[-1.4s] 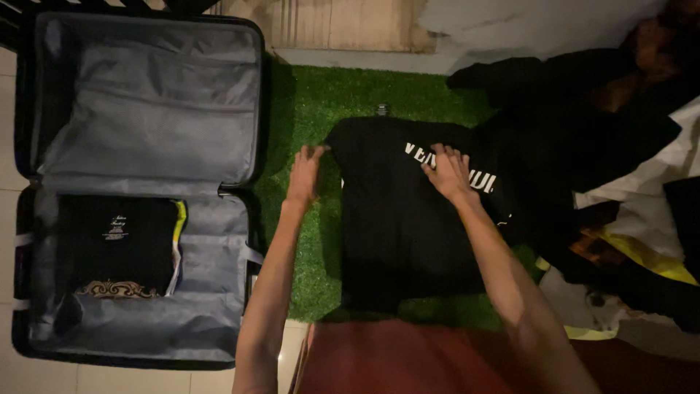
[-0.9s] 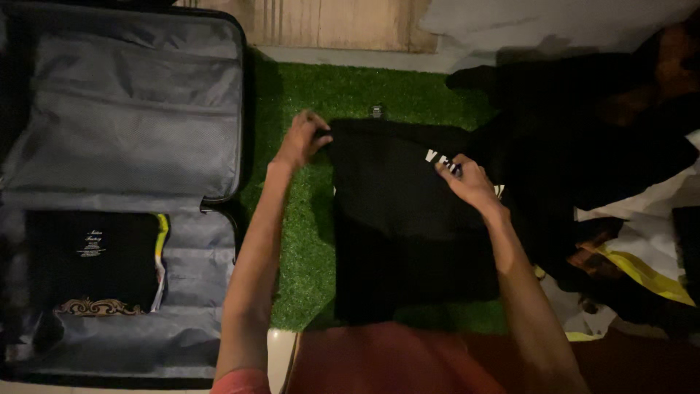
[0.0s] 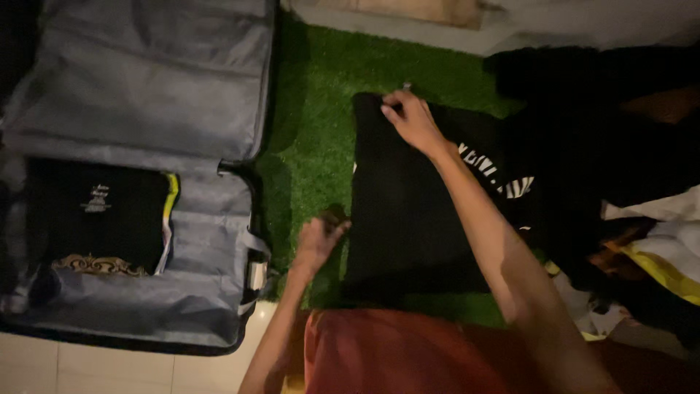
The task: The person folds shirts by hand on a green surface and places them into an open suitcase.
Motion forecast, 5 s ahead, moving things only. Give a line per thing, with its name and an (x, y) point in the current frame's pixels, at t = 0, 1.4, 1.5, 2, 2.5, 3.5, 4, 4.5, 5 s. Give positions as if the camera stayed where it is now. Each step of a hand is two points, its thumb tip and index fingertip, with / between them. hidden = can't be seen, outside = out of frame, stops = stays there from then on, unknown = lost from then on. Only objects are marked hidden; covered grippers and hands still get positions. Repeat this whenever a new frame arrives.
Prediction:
black long-sleeve shirt with white lettering: (435, 202) (427, 188) (427, 195) (438, 202) (441, 207) (441, 211) (440, 205) (444, 207) (439, 203)
left hand: (348, 225)/(337, 226) (365, 270)/(364, 252) (381, 284)/(382, 254) (384, 284)/(383, 272) (382, 297)/(403, 289) (377, 293)/(379, 280) (364, 298)/(365, 287) (362, 230)/(353, 219) (360, 190)/(353, 174)
right hand: (384, 109)/(387, 100) (399, 142)/(396, 134) (391, 181)/(388, 174) (423, 240)/(425, 234) (416, 238)/(416, 236) (436, 232)/(441, 232) (414, 241)/(417, 244) (406, 233)/(413, 219) (432, 184)/(431, 174)

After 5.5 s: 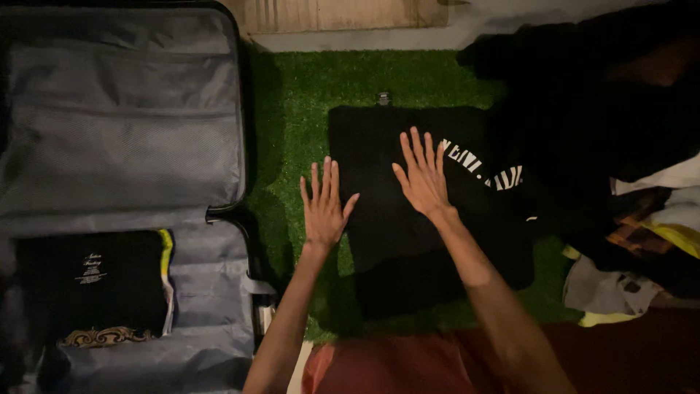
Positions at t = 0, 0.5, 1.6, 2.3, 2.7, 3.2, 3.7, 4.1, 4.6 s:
left hand: (357, 193)/(333, 163) (332, 118)/(321, 99) (324, 116)/(321, 98) (316, 111)/(307, 99) (386, 224)/(362, 193) (381, 233)/(357, 202) (398, 281)/(380, 247) (393, 307)/(386, 268) (399, 295)/(398, 273)
right hand: (396, 165)/(405, 135) (390, 145)/(391, 130) (434, 80)/(440, 64) (419, 109)/(420, 106) (340, 158)/(330, 129) (342, 158)/(332, 132) (352, 201)/(344, 179) (348, 214)/(343, 187) (390, 224)/(386, 207)

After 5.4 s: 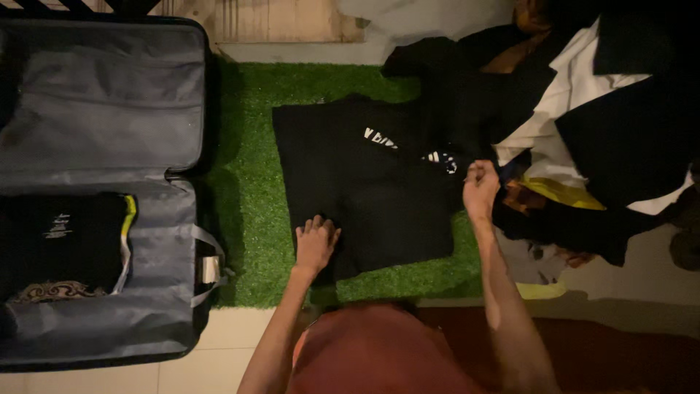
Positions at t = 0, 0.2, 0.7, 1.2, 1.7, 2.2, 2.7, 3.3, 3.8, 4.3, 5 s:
black long-sleeve shirt with white lettering: (370, 184) (370, 181) (367, 186) (369, 184) (366, 186) (358, 188) (359, 181) (350, 183) (346, 182) (349, 184) (337, 182)
left hand: (338, 231)/(330, 228) (338, 228)/(329, 226) (335, 211)/(324, 205) (339, 202)/(329, 183) (337, 201)/(328, 180) (333, 202)/(325, 182) (289, 198)/(283, 186) (303, 214)/(285, 196) (280, 176)/(270, 159) (295, 158)/(288, 132) (307, 201)/(306, 187)
right hand: (472, 167)/(471, 166) (483, 150)/(482, 148) (461, 167)/(462, 168) (471, 169)/(479, 173) (471, 160)/(477, 157) (422, 156)/(425, 153) (321, 270)/(325, 265) (343, 284)/(340, 274) (341, 212)/(341, 209) (346, 185)/(350, 186) (356, 226)/(353, 212)

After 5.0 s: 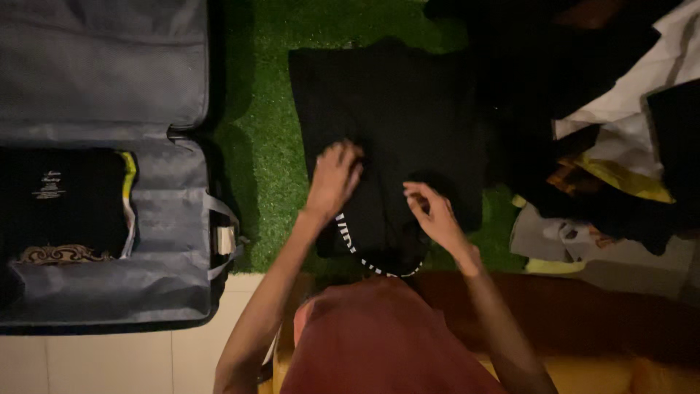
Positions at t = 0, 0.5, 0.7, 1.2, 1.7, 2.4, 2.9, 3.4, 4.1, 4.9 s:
black long-sleeve shirt with white lettering: (389, 148) (401, 153) (404, 156) (421, 173) (412, 154) (409, 144) (405, 145) (405, 145) (401, 148) (376, 143)
left hand: (358, 171)/(357, 154) (390, 280)/(397, 258) (400, 301)/(406, 269) (400, 288)/(404, 274) (361, 196)/(356, 194) (355, 225)/(343, 201) (381, 220)/(377, 190) (379, 224)/(381, 195) (328, 223)/(316, 215) (284, 216)/(280, 212)
right hand: (410, 200)/(406, 184) (431, 264)/(446, 266) (429, 285)/(452, 293) (434, 281)/(428, 260) (417, 188)/(422, 174) (415, 203)/(418, 201) (396, 203)/(389, 184) (357, 155)/(358, 123) (316, 74)/(296, 38) (275, 54)/(274, 35)

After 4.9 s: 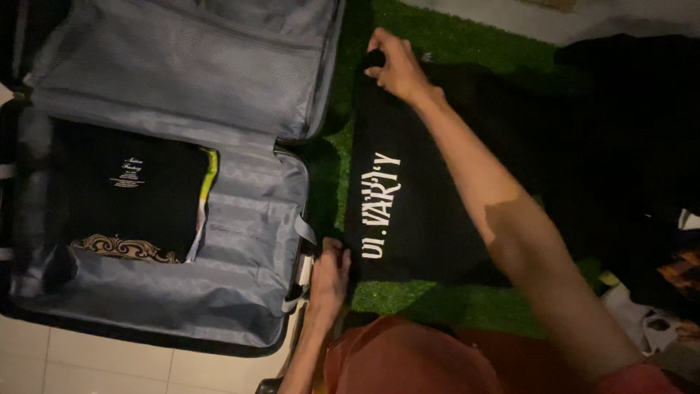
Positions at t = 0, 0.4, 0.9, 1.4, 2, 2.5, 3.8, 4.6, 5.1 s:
black long-sleeve shirt with white lettering: (443, 177) (430, 176) (430, 176) (439, 185) (472, 210) (442, 192) (402, 187) (376, 183) (384, 194)
left hand: (344, 252)/(339, 245) (377, 240)/(370, 207) (400, 236)/(387, 203) (468, 240)/(467, 208) (637, 228)/(625, 211) (564, 226)/(551, 204) (421, 142)/(422, 123) (237, 163)/(236, 155) (424, 126)/(421, 116)
right hand: (369, 70)/(375, 50) (352, 94)/(354, 58) (550, 209)/(561, 197) outside (643, 296)/(649, 268) (607, 167)/(618, 138) (429, 250)/(457, 223) (367, 252)/(378, 223) (388, 245)/(394, 242)

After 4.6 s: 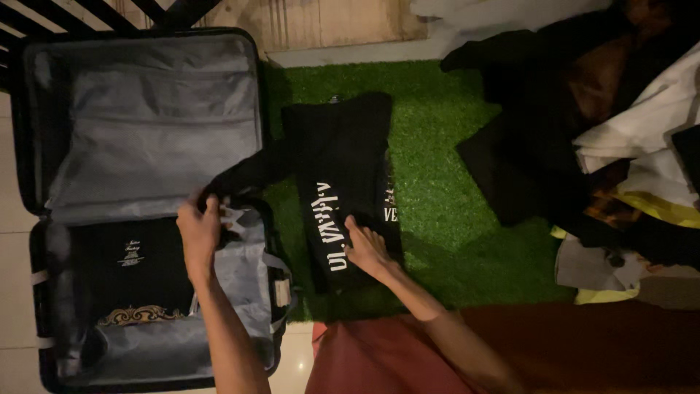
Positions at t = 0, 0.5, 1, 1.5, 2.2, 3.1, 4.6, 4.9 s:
left hand: (215, 195)/(215, 192) (344, 129)/(341, 123) (361, 108)/(357, 101) (382, 100)/(377, 96) (384, 137)/(379, 113) (372, 143)/(362, 114) (334, 173)/(341, 154) (345, 204)/(333, 198)
right hand: (346, 247)/(349, 221) (357, 233)/(363, 230) (365, 248)/(361, 224) (367, 237)/(365, 214) (376, 216)/(379, 189) (376, 128)/(370, 99) (384, 180)/(385, 163) (381, 212)/(382, 193)

